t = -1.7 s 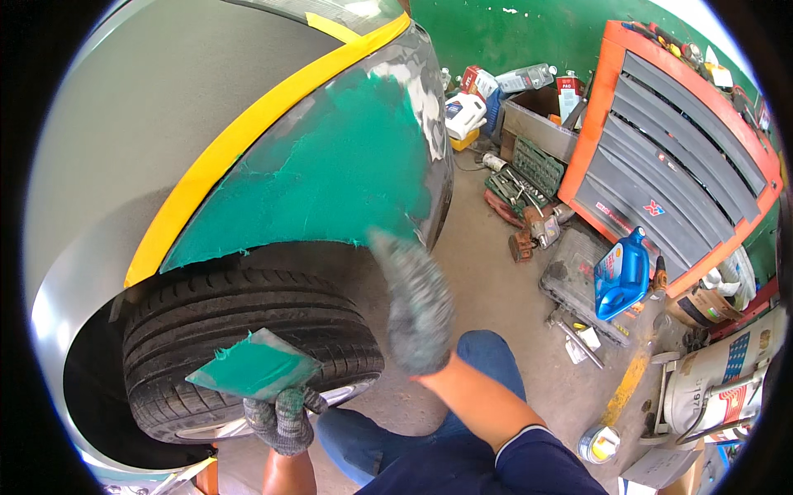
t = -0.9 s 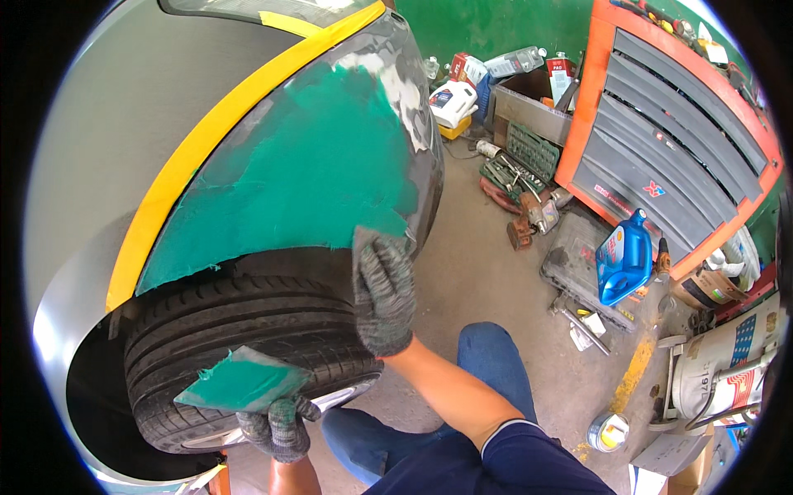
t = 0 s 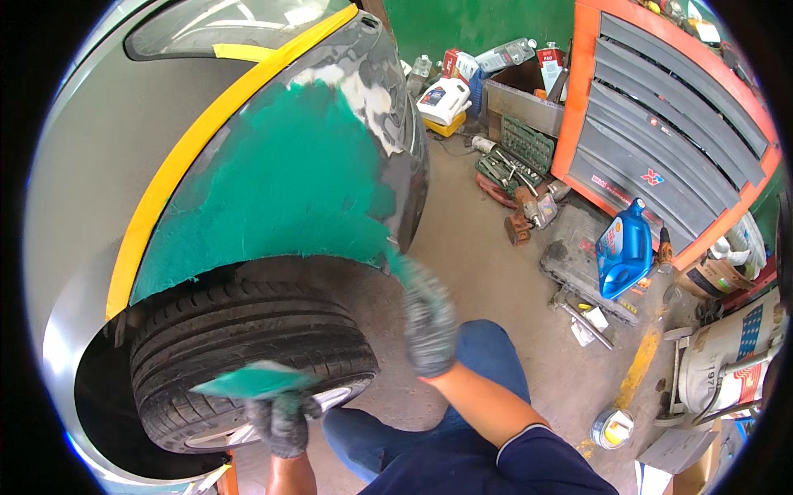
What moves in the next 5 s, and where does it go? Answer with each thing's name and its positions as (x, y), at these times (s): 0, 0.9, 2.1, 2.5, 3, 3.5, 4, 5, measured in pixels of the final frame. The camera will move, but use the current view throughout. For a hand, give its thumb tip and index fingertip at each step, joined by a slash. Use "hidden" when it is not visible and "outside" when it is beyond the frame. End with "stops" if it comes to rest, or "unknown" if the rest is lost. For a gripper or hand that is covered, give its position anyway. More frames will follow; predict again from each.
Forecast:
metal putty scraper with a blob of green filler: (254, 381) (376, 334) (399, 352) (370, 337) (519, 344) (497, 314) (467, 326) (554, 210)
metal putty scraper with green and yellowish smears: (399, 264) (430, 307) (421, 335) (443, 320) (577, 332) (509, 301) (477, 302) (528, 198)
yellow plastic spreader: (613, 434) (613, 434) (613, 434) (613, 434) (613, 434) (609, 440) (597, 433) (554, 295)
left hand: (294, 395)/(278, 370) (393, 376)/(389, 349) (379, 375)/(379, 368) (385, 374)/(385, 357) (505, 370)/(521, 351) (472, 346)/(486, 331) (457, 350)/(461, 334) (543, 241)/(541, 240)
right hand: (409, 285)/(399, 266) (443, 302)/(438, 281) (424, 352)/(416, 339) (457, 330)/(456, 300) (583, 340)/(580, 329) (606, 440)/(612, 447) (598, 434)/(608, 439) (542, 303)/(543, 289)

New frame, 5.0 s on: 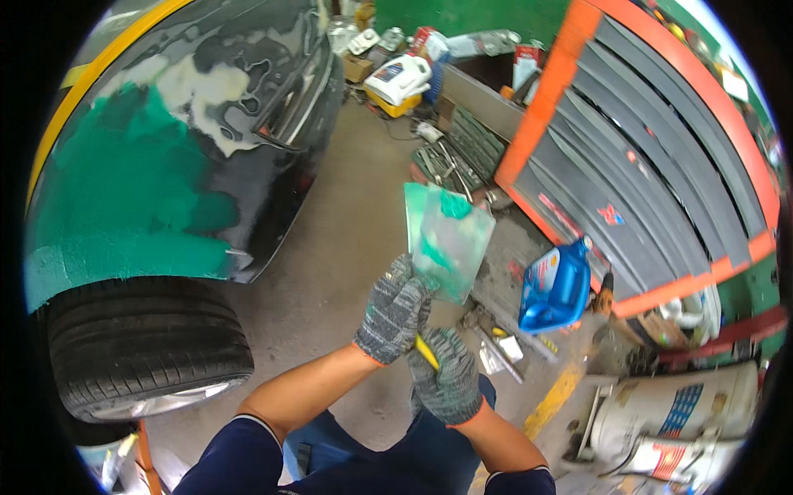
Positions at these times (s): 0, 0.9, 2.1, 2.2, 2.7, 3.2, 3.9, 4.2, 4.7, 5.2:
metal putty scraper with a blob of green filler: (454, 245) (328, 286) (141, 386) (140, 385) (150, 381) (150, 379) (141, 377) (147, 371) (138, 374) (136, 374)
metal putty scraper with green and yellowish smears: (421, 223) (284, 255) (112, 352) (111, 352) (120, 352) (117, 350) (109, 350) (114, 345) (106, 349) (104, 351)
yellow plastic spreader: (426, 351) (306, 288) hidden hidden hidden hidden hidden hidden hidden hidden
left hand: (427, 282)/(427, 278) (314, 347)/(325, 329) (145, 409)/(121, 357) (145, 409)/(119, 359) (157, 405)/(126, 380) (147, 402)/(129, 380) (142, 397)/(121, 383) (139, 398)/(128, 381) (138, 395)/(118, 383) (133, 395)/(117, 384)
right hand: (412, 354)/(418, 337) (409, 310)/(364, 306) (82, 305)/(60, 326) (81, 297)/(60, 320) (81, 297)/(59, 316) (86, 296)/(63, 308) (82, 303)/(56, 318) (86, 305)/(60, 321) (95, 297)/(65, 311) (123, 280)/(95, 293)

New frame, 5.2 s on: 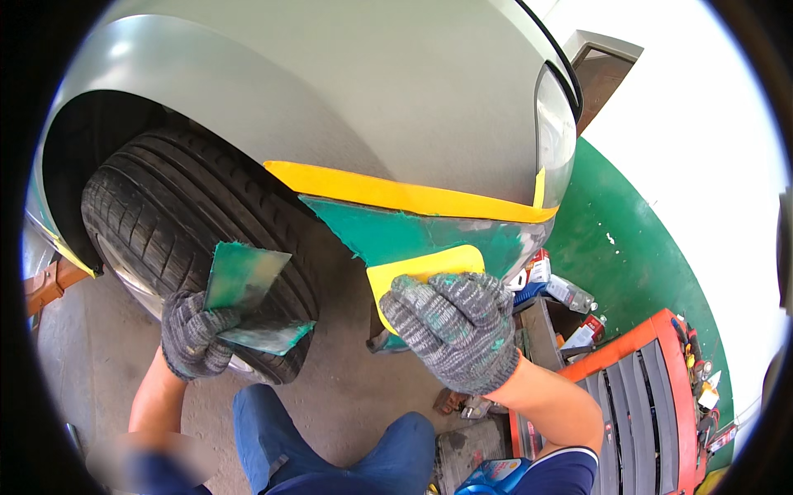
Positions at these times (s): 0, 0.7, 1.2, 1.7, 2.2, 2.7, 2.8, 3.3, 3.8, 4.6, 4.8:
metal putty scraper with a blob of green filler: (268, 335) (270, 334) (276, 342) (279, 345) (277, 346) (274, 349) (273, 348) (267, 347) (262, 344) (249, 337) (247, 336)
metal putty scraper with green and yellowish smears: (244, 277) (245, 274) (250, 279) (256, 284) (253, 285) (248, 285) (247, 284) (240, 283) (231, 281) (216, 275) (215, 273)
yellow plastic spreader: (424, 287) (440, 319) (416, 292) (402, 283) (389, 261) (413, 282) (417, 286) (424, 305) (428, 319) (416, 342) (411, 347)
left hand: (226, 334)/(233, 318) (226, 333)/(234, 317) (237, 348)/(242, 321) (252, 367)/(244, 320) (253, 370)/(242, 322) (252, 367)/(239, 323) (243, 357)/(238, 324) (225, 337)/(230, 324) (226, 337)/(227, 321) (219, 330)/(215, 318) (220, 330)/(212, 315)
right hand: (418, 324)/(392, 304) (432, 347)/(404, 328) (409, 319)/(377, 301) (394, 308)/(360, 287) (383, 293)/(342, 273) (408, 308)/(373, 294) (412, 312)/(377, 299) (420, 332)/(393, 319) (422, 343)/(400, 330) (414, 363)/(394, 348) (409, 368)/(390, 355)

